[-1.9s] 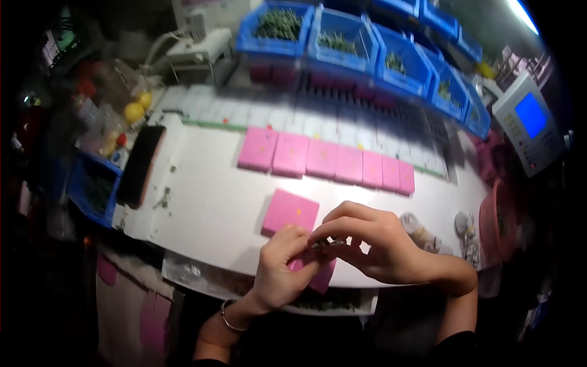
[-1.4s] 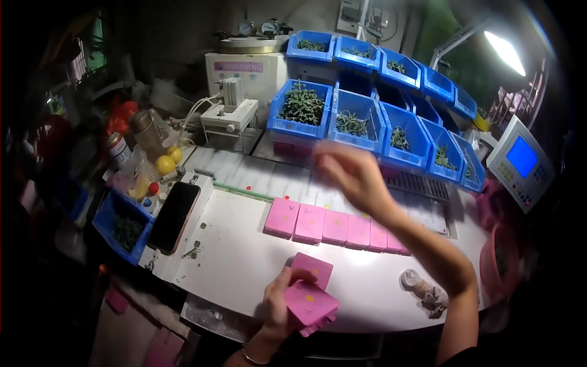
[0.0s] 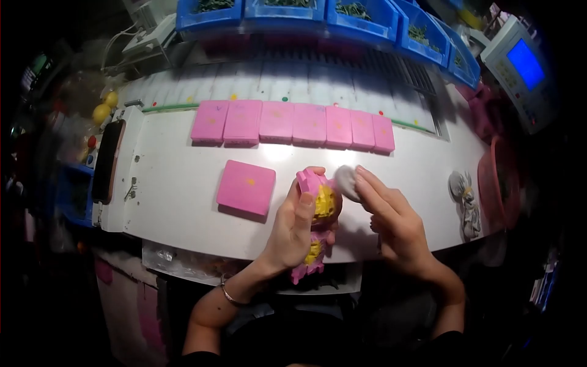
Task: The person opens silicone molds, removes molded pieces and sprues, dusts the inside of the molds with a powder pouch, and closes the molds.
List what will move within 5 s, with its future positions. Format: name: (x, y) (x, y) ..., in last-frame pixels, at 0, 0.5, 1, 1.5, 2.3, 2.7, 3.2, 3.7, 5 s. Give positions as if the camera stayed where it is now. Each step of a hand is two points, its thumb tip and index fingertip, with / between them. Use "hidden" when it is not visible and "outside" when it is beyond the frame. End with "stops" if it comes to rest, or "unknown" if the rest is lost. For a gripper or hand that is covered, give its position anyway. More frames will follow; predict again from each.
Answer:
pink silicone mold with yellow cavity: (315, 220) (306, 229) (302, 233) (300, 212) (348, 217) (325, 212) (305, 205) (285, 195) (144, 78)
gray cloth powder pouch: (353, 187) (327, 199) (334, 204) (328, 234) (378, 223) stops
left hand: (306, 192)/(324, 176) (297, 182)/(317, 170) (285, 184)/(318, 183) (290, 183)/(321, 185) (323, 231)/(346, 186) (307, 190)/(316, 171) (263, 183)/(305, 180) (242, 175)/(284, 170) (197, 75)/(180, 69)
right hand: (365, 231)/(352, 186) (344, 237)/(322, 199) (340, 237)/(320, 213) (335, 261)/(312, 243) (359, 228)/(360, 202) (463, 138)/(472, 114) (524, 118)/(526, 106) (523, 123)/(522, 106) (411, 109)/(406, 104)

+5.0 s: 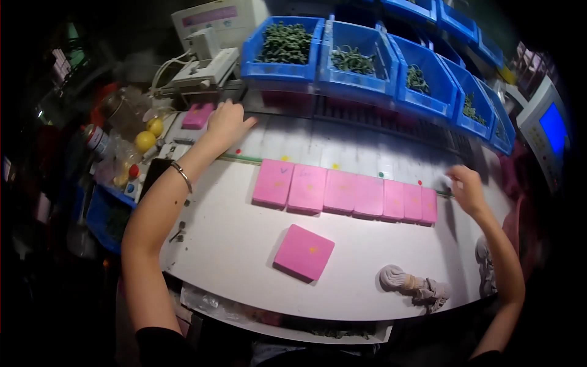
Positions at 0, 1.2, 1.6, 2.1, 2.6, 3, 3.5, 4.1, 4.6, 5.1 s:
row of pink silicone molds: (330, 106) (353, 121) (342, 120) (342, 117) (346, 118) (358, 127) (221, 228) (149, 338) stops
left hand: (255, 124)/(236, 113) (329, 106)/(318, 87) (324, 116)/(320, 99) (331, 115)/(324, 98) (326, 119)/(321, 98) (335, 135)/(327, 104) (196, 288)/(164, 233) (155, 365)/(128, 350) (152, 355)/(128, 341) (107, 301)/(125, 301)
right hand: (453, 180)/(450, 176) (381, 113)/(386, 96) (374, 118)/(380, 103) (373, 116)/(379, 104) (382, 130)/(387, 111) (390, 145)/(390, 114) (323, 233)/(265, 188) (158, 340)/(129, 325) (151, 339)/(129, 316) (288, 271)/(287, 232)

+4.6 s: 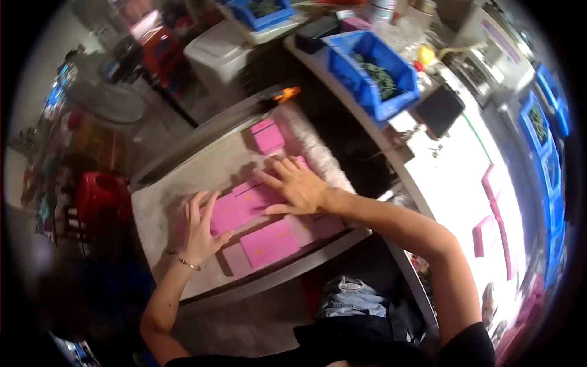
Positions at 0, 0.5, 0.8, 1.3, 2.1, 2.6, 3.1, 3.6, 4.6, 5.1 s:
pink silicone mold with handwriting: (484, 237) (484, 237) (486, 246) (485, 274) (485, 269) (483, 272) (482, 270) (502, 257) (494, 250) (494, 250)
row of pink silicone molds: (252, 197) (294, 208) stops
yellow and pink mold insert: hidden hidden hidden hidden (497, 280) (500, 268) (497, 270) (520, 272) (500, 281) (490, 289)
green branched wax piece: hidden hidden hidden hidden (501, 267) hidden hidden hidden (504, 274) (493, 282)
left hand: (232, 230)/(216, 194) (496, 170)/(498, 184) (490, 249)/(501, 226) (483, 285)/(509, 259) (492, 270)/(503, 254) (504, 254)/(499, 259) (505, 251)/(498, 255) (518, 260)/(523, 244) (501, 270)/(500, 267) (489, 279)/(493, 275)
right hand: (267, 214)/(259, 167) (477, 240)/(506, 217) (483, 256)/(515, 235) (496, 274)/(509, 253) (491, 285)/(508, 267) (496, 274)/(508, 267) (494, 277)/(502, 274) (519, 282)/(524, 280) (503, 299)/(506, 294) (488, 288)/(500, 279)

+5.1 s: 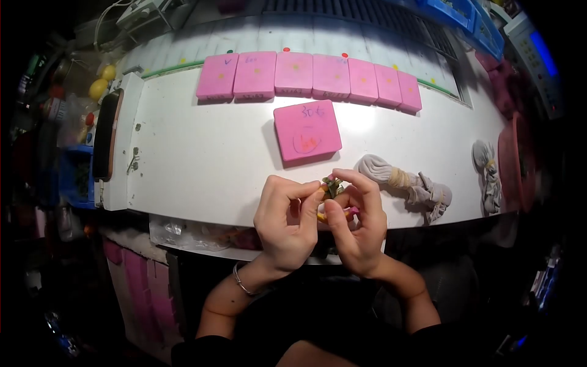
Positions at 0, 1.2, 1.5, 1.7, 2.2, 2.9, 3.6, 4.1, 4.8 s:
yellow and pink mold insert: (332, 204) (325, 209) (323, 205) (321, 202) (330, 192) (301, 200) (310, 200) (318, 193) (297, 196)
green branched wax piece: (331, 186) (337, 194) (337, 190) (336, 191) (334, 186) (323, 190) stops
left hand: (317, 190)/(313, 184) (322, 207)/(323, 194) (321, 208)/(326, 193) (321, 208)/(325, 193) (326, 194)/(330, 184) (308, 196)/(313, 187) (315, 191)/(324, 180) (316, 198)/(326, 185) (313, 192)/(320, 184)
right hand: (332, 202)/(341, 170) (335, 207)/(338, 196) (341, 196)/(344, 190) (342, 194)/(344, 188) (339, 195)/(340, 182) (322, 198)/(325, 183) (331, 201)/(330, 188) (327, 203)/(326, 190) (326, 201)/(329, 192)

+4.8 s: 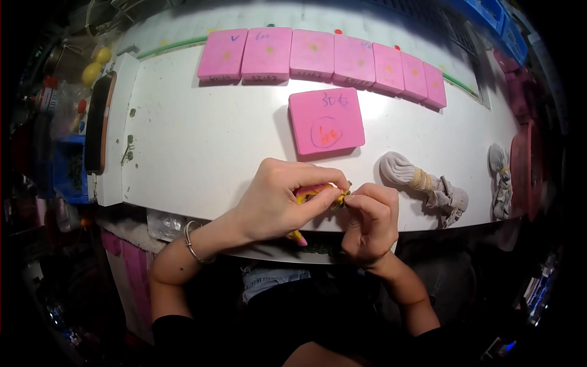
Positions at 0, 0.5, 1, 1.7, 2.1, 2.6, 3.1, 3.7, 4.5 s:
pink silicone mold with handwriting: (327, 122) (327, 122) (327, 122) (327, 122) (327, 122) (327, 122) (327, 122) (333, 119) (346, 166)
gray cloth powder pouch: (425, 184) (425, 184) (425, 184) (425, 184) (425, 184) (425, 184) (425, 184) (425, 184) (404, 173)
yellow and pink mold insert: (314, 197) (311, 198) (312, 201) (301, 204) (301, 198) (301, 182) (284, 174) (276, 177) (276, 177)
green branched wax piece: (342, 195) (341, 195) (343, 197) (388, 185) (427, 207) (429, 214) (508, 147) hidden hidden
left hand: (332, 193)/(340, 185) (327, 189)/(333, 182) (326, 193)/(334, 184) (317, 190)/(324, 184) (315, 180)/(323, 177) (316, 176)/(322, 151) (299, 180)/(302, 140) (330, 139)/(327, 89) (346, 209)/(375, 145)
right hand: (344, 202)/(351, 194) (350, 201)/(350, 194) (347, 203)/(356, 195) (399, 184)/(407, 176) (449, 208)/(450, 195) (452, 215)/(456, 202) (519, 151)/(519, 148) (436, 195)/(444, 153) (417, 199)/(408, 166)

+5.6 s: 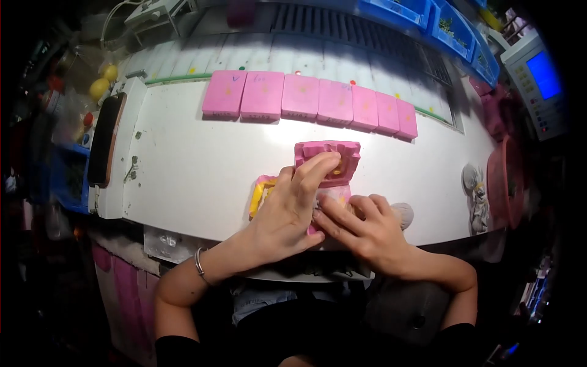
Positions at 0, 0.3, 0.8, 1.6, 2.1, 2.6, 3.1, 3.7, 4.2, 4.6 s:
pink silicone mold with handwriting: (327, 183) (332, 180) (334, 180) (337, 184) (341, 179) (302, 172) (301, 177) (299, 183) stops
gray cloth powder pouch: (353, 209) (360, 155) (353, 158) (385, 149) (410, 183) (410, 183) (410, 183) (395, 165) (381, 207) (386, 194)
yellow and pink mold insert: (261, 195) (261, 195) (261, 195) (261, 195) (271, 194) (367, 197) (360, 199) stops
left hand: (322, 226)/(336, 162) (337, 225)/(334, 123) (338, 228)/(324, 120) (339, 228)/(328, 129) (337, 210)/(341, 141) (302, 205)/(311, 126) unknown
right hand: (343, 233)/(324, 211) (372, 184)/(355, 154) (364, 181)/(343, 154) (395, 182)/(377, 148) (272, 242)/(259, 218) (368, 237)/(380, 219) (361, 214)/(367, 176) (403, 184)/(403, 150) (389, 227)/(377, 203) (398, 216)/(387, 188)

